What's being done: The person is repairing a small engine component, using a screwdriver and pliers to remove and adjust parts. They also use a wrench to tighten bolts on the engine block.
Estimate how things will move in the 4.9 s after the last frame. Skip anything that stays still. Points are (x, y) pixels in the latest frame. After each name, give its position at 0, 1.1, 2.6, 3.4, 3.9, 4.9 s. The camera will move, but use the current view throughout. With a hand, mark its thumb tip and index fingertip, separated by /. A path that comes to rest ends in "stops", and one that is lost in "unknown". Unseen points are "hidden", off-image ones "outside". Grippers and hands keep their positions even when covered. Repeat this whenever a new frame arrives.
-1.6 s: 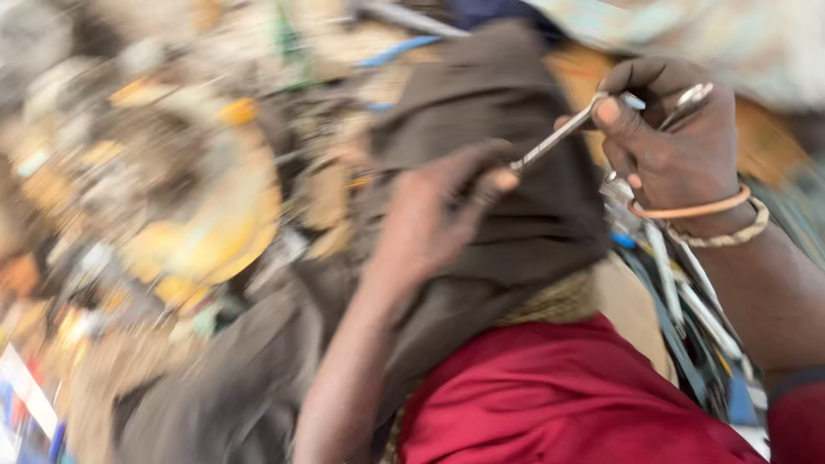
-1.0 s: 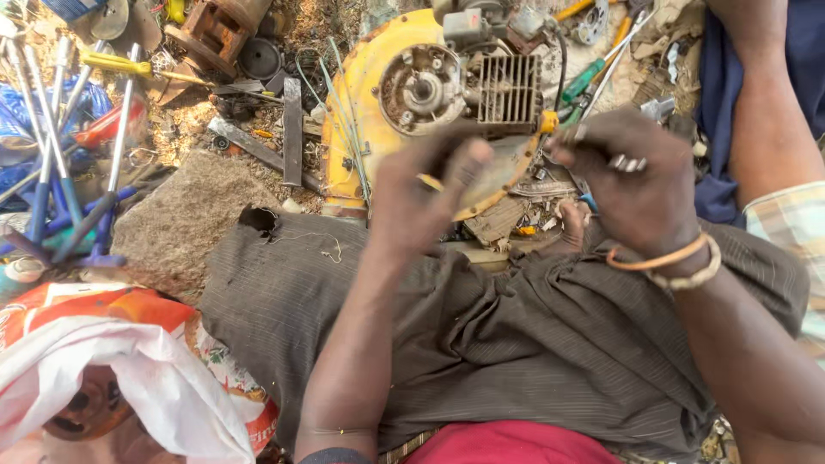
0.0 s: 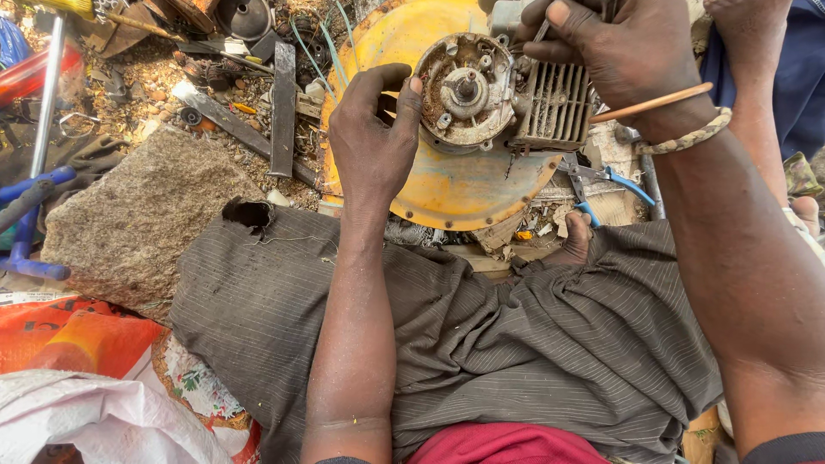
thin small steel wrench: (541, 31) (535, 72) (550, 114) (558, 92) (557, 99) (563, 116)
double open-ended steel wrench: (608, 13) (564, 95) (595, 141) (603, 106) (592, 124) (596, 158)
right hand: (558, 5)/(548, 8) (538, 72)/(528, 65) (554, 111)/(553, 101) (573, 92)/(568, 73) (563, 94)/(556, 89) (574, 116)/(583, 108)

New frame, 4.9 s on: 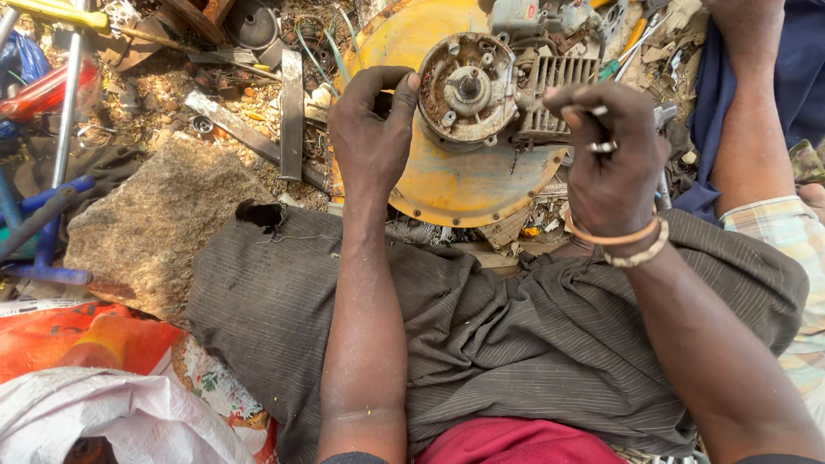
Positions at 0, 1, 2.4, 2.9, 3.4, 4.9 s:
thin small steel wrench: (567, 108) (539, 245) (516, 233) (483, 120) (372, 88) (341, 59)
double open-ended steel wrench: (601, 148) (586, 267) (564, 258) (530, 236) (520, 188) (481, 164)
left hand: (417, 77)/(410, 78) (381, 64)/(386, 54) (411, 59)/(382, 52) (490, 138)/(494, 131) (395, 71)/(378, 75) (352, 68)/(369, 76)
right hand: (578, 109)/(587, 100) (575, 230)/(558, 224) (547, 218)/(539, 208) (531, 204)/(512, 183) (531, 186)/(538, 177) (519, 189)/(503, 183)

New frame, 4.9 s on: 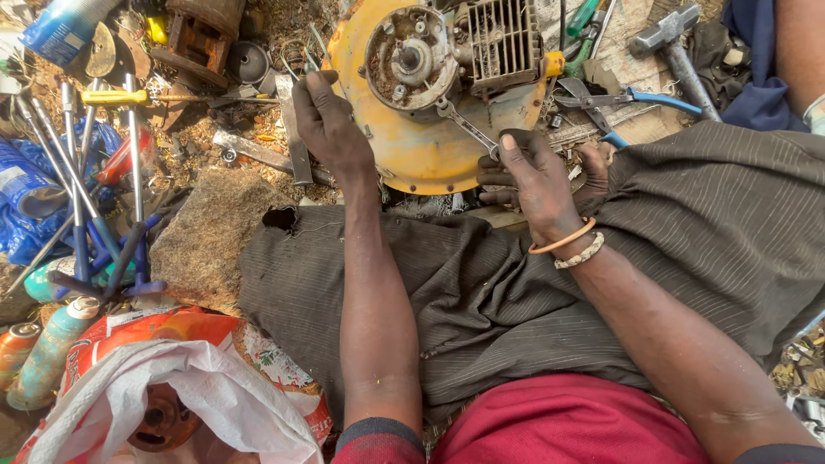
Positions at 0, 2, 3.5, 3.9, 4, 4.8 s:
small engine with yellow blower housing: (436, 88) (436, 88) (436, 88) (436, 88) (436, 88) (445, 58)
double open-ended steel wrench: (470, 129) (461, 126) (449, 132) (439, 133) (435, 133) (462, 101)
left hand: (321, 75)/(344, 77) (449, 116)/(482, 135) (450, 126)/(472, 135) (368, 130)/(362, 143) (341, 145)/(313, 150) (335, 181)/(271, 154)
right hand: (509, 143)/(501, 142) (392, 78)/(401, 24) (424, 68)/(425, 39) (447, 151)/(446, 152) (446, 151)/(443, 159) (470, 122)/(461, 132)

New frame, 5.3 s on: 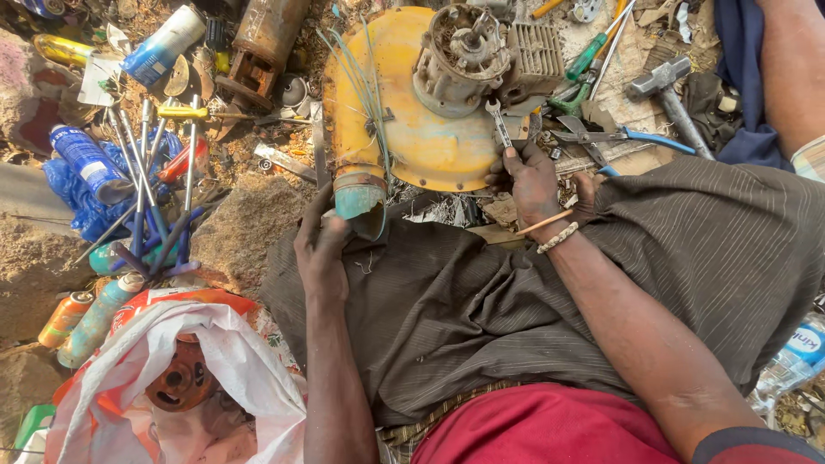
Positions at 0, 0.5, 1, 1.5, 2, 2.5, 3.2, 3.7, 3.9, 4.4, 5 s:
small engine with yellow blower housing: (425, 95) (439, 108) (442, 110) (453, 117) (456, 120) (457, 122) (457, 126) (453, 129) (453, 131) (447, 122) (450, 123)
double open-ended steel wrench: (503, 129) (525, 127) (517, 131) (517, 133) (505, 134) (501, 139) (503, 117) (523, 118) (570, 114) (519, 102) (489, 157)
left hand: (342, 218)/(331, 184) (377, 195)/(398, 194) (382, 198)/(406, 195) (426, 216)/(447, 212) (424, 216)/(448, 213) (427, 217)/(448, 211) (430, 219)/(448, 212) (416, 223)/(436, 217) (416, 224)/(435, 215) (416, 217)/(437, 218) (414, 217)/(435, 214)
right hand: (508, 149)/(499, 153) (531, 143)/(520, 142) (525, 153)/(533, 143) (516, 138)/(520, 116) (498, 137)/(511, 118) (496, 138)/(506, 120) (492, 122)/(510, 128) (514, 123)/(530, 121) (554, 125)/(552, 128) (482, 106)/(495, 100) (494, 138)/(492, 141)

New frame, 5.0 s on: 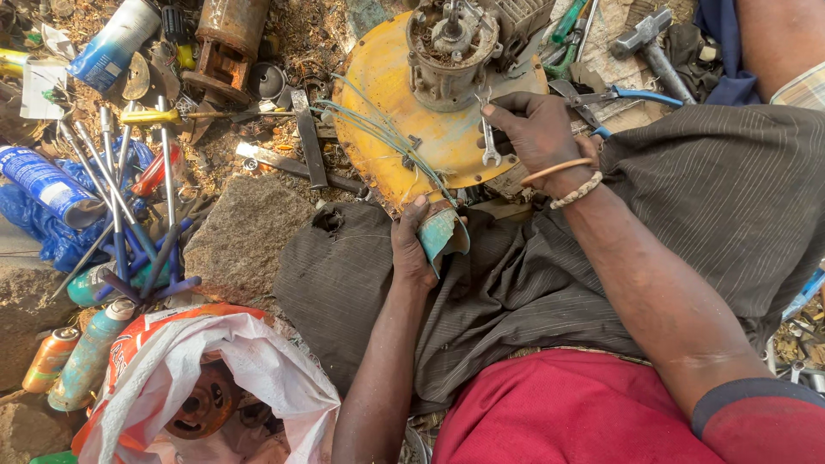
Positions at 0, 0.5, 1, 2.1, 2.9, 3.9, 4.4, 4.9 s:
double open-ended steel wrench: (487, 130) (479, 119) (529, 94) (500, 93) (488, 97) (486, 93) (492, 91) (517, 81)
right hand: (492, 110)/(488, 114) (477, 102)/(475, 108) (524, 81)/(517, 82) (477, 82)/(487, 75) (474, 81)/(480, 74) (469, 85)/(479, 77) (468, 85)/(482, 79) (495, 62)/(499, 69)

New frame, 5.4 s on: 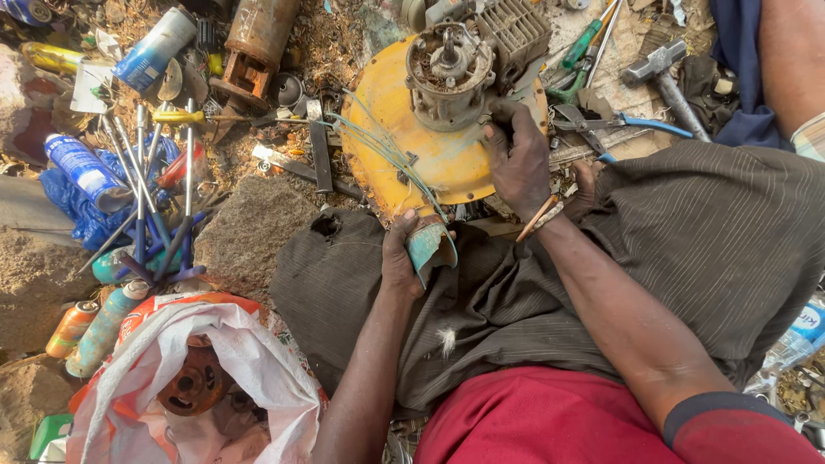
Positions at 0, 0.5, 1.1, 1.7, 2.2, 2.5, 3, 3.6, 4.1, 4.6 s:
double open-ended steel wrench: (500, 133) (481, 139) (512, 99) (481, 141) (455, 130) (502, 108) (471, 140) (500, 118) (500, 103) (490, 110)
right hand: (486, 126)/(497, 108) (482, 109)/(490, 104) (505, 101)/(507, 85) (484, 121)/(482, 121) (468, 113)/(465, 116) (496, 107)/(498, 105) (477, 121)/(477, 115) (502, 116)/(499, 108) (472, 109)/(493, 103) (479, 108)/(490, 99)

